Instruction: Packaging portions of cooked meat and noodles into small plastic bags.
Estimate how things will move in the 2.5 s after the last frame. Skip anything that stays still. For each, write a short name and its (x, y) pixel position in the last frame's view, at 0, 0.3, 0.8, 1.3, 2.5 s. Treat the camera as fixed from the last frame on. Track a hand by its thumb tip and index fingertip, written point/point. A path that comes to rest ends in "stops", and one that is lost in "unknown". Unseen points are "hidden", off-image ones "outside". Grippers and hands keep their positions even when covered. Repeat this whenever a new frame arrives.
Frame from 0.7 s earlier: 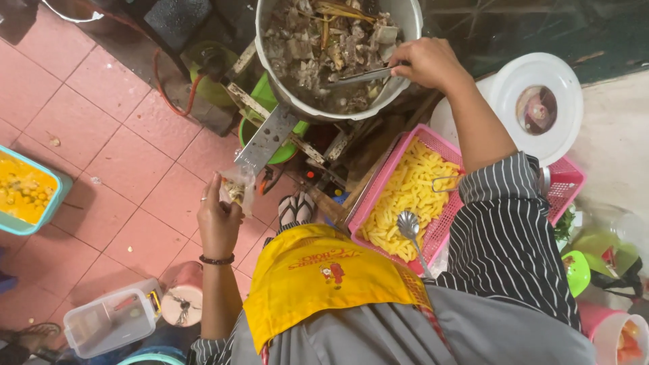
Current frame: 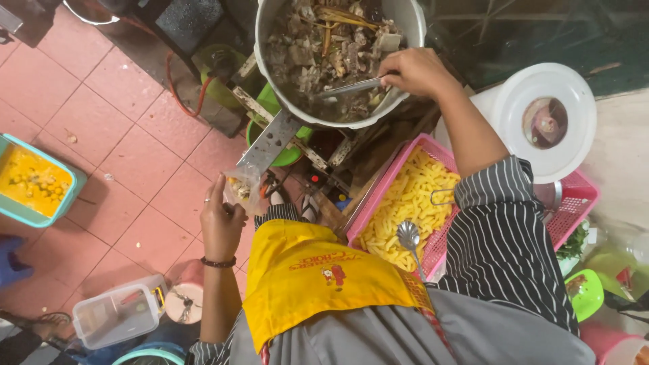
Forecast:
metal tongs: (355, 87) (366, 90) (351, 115) (366, 107) (324, 114)
small clear plastic bag with food: (242, 188) (248, 182) (249, 174) (249, 171) (234, 161)
left hand: (238, 206)/(223, 174) (242, 199)/(230, 166) (243, 192)/(233, 158) (241, 191)/(229, 156) (228, 181)/(216, 145)
right hand: (384, 82)/(384, 76) (392, 92)/(392, 77) (360, 125)/(365, 112) (382, 118)/(386, 102) (347, 122)/(355, 122)

